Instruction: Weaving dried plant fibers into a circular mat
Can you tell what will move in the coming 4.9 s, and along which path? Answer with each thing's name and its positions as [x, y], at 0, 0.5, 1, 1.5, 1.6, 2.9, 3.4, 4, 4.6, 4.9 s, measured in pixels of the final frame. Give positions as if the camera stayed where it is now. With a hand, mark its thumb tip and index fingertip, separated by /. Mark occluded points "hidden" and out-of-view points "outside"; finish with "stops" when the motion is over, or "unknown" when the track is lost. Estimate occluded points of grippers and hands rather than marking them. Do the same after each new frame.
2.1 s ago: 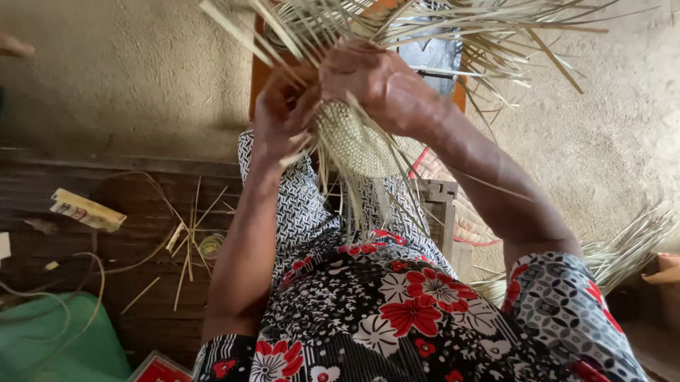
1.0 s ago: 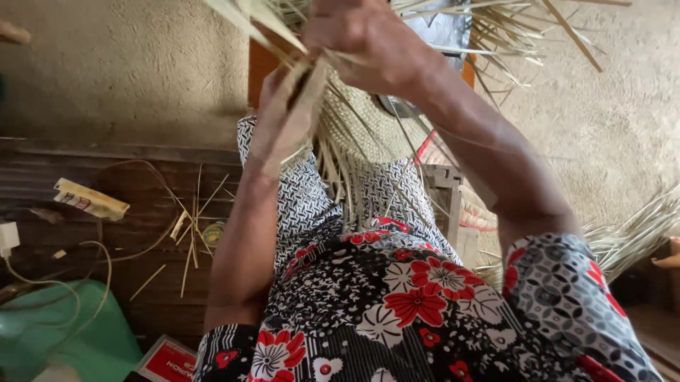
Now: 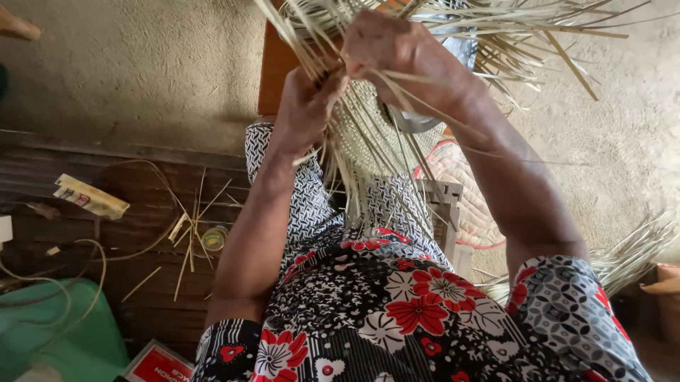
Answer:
partly woven straw mat: [377, 106] [378, 107] [378, 106] [370, 105] [372, 105] [375, 102] [379, 86] [381, 105] [374, 112] [377, 107]
left hand: [341, 76]/[337, 93] [348, 74]/[340, 91] [350, 68]/[351, 64] [341, 76]/[341, 91] [351, 69]/[348, 85] [348, 58]/[352, 67] [348, 58]/[340, 84] [352, 53]/[350, 65] [349, 63]/[341, 80] [346, 63]/[339, 77]
right hand: [356, 64]/[362, 81] [356, 62]/[365, 77] [349, 46]/[350, 46] [353, 60]/[358, 69] [365, 66]/[369, 77] [385, 55]/[388, 79] [389, 123]/[388, 121] [424, 186]/[421, 198] [417, 207]/[408, 209] [412, 185]/[414, 193]

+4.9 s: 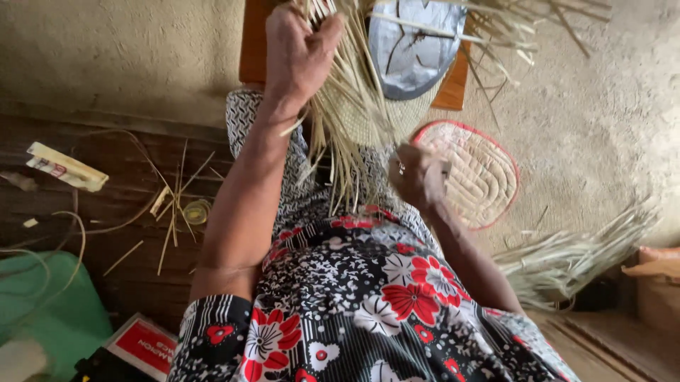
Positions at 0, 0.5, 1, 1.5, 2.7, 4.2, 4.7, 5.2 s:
partly woven straw mat: [367, 69] [405, 55] [371, 26] stops
single long dried fiber strand: hidden hidden hidden [290, 84] outside [380, 77] outside outside
left hand: [334, 13]/[326, 30] [397, 11]/[392, 11] [356, 68]/[340, 49] [248, 94]/[251, 95] [70, 5]/outside [347, 81]/[353, 82] [193, 84]/[192, 83] [297, 99]/[310, 73]
right hand: [400, 157]/[402, 164] [640, 133]/[638, 115] [346, 122]/[384, 59] [345, 131]/[393, 40] [367, 135]/[381, 59] [420, 68]/[399, 74] unknown

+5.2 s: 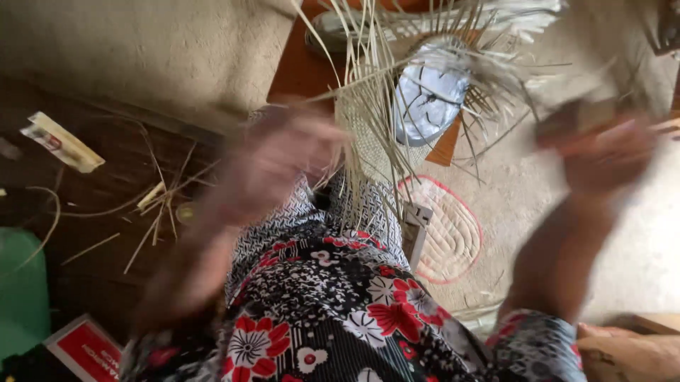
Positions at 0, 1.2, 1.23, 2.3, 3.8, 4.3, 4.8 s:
single long dried fiber strand: [425, 69] [485, 82] [482, 81] [356, 72] hidden hidden hidden
left hand: [326, 148]/[342, 131] [293, 107]/[279, 124] [302, 103]/[288, 122] [337, 93]/[336, 94] [332, 94]/[334, 100] stops
right hand: [609, 138]/[575, 148] outside outside [366, 72]/[372, 71] [363, 75]/[381, 56] [360, 85]/[376, 72] [337, 68]/[345, 83]

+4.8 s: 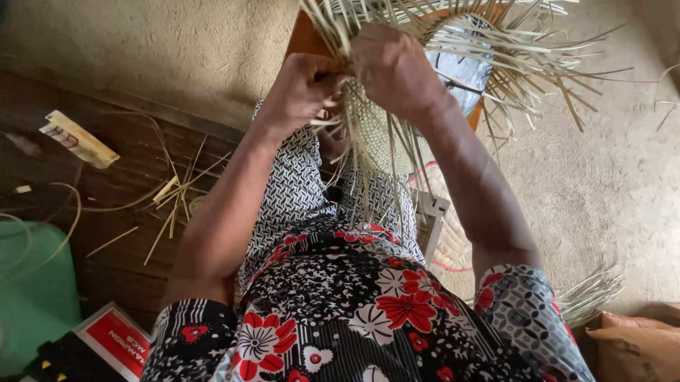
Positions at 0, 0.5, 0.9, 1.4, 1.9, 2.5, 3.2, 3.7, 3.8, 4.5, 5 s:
left hand: [346, 79]/[344, 93] [341, 82]/[345, 85] [347, 81]/[351, 90] [347, 81]/[353, 83] [361, 83]/[361, 78] [359, 73]/[361, 77] [361, 64]/[360, 61] [361, 57]/[351, 73] [360, 57]/[347, 75] [366, 55]/[355, 60] [367, 63]/[361, 56]
right hand: [346, 53]/[355, 69] [349, 58]/[352, 73] [352, 69]/[365, 85] [354, 54]/[352, 45] [352, 47]/[355, 51] [359, 48]/[365, 57] [368, 46]/[384, 54] [402, 91]/[391, 101] [394, 109]/[387, 115] [395, 168]/[396, 175] [420, 184]/[414, 194]

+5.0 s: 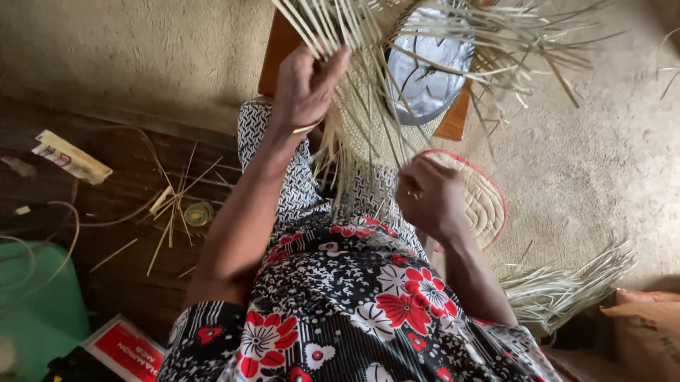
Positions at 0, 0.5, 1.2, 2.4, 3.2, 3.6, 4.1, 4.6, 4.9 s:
partly woven straw mat: [377, 80] [374, 82] [374, 82] [379, 79] [381, 85] [386, 91] [390, 78] [390, 83] [391, 86]
round grey metal weight: [429, 64] [429, 64] [429, 64] [429, 64] [433, 74] [438, 76] [440, 64] [438, 67] [440, 70]
left hand: [343, 59]/[337, 53] [321, 178]/[331, 208] [146, 291]/[146, 293] [366, 48]/[365, 51] [362, 104]/[350, 99] [368, 98]/[361, 101] [382, 69]/[374, 75] [379, 73]/[378, 71] [381, 76]/[380, 74]
right hand: [410, 177]/[405, 187] [310, 302]/[311, 307] [289, 252]/[283, 259] [441, 129]/[426, 127] [449, 75]/[445, 88] [452, 74]/[451, 96] [402, 78]/[416, 91] [414, 85]/[422, 86] [439, 98]/[433, 117]

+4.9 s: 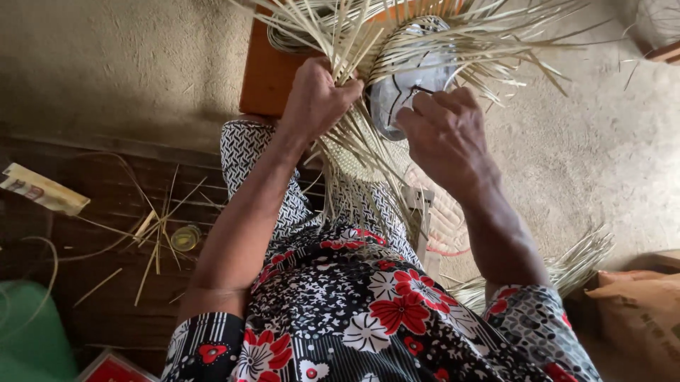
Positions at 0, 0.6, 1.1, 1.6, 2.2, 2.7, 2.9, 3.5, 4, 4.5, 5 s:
partly woven straw mat: [367, 93] [373, 93] [373, 91] [374, 93] [363, 101] [354, 103] [352, 108] [347, 105] [342, 111] [348, 105] [349, 103]
left hand: [354, 86]/[353, 85] [357, 86]/[349, 91] [359, 80]/[351, 78] [352, 75]/[319, 44] [343, 98]/[321, 28] [310, 134]/[308, 137] [306, 128]/[306, 128] [302, 124]/[306, 124] [303, 121]/[305, 128] [311, 124]/[302, 130] [303, 126]/[305, 133]
right hand: [412, 106]/[407, 124] [400, 20]/[391, 41] [372, 67]/[369, 83] [371, 74]/[369, 85] [300, 175]/[289, 170] [301, 166]/[291, 170] [381, 91]/[373, 87] [311, 120]/[296, 112] [411, 57]/[411, 12] [288, 103]/[293, 109] [302, 124]/[305, 129]

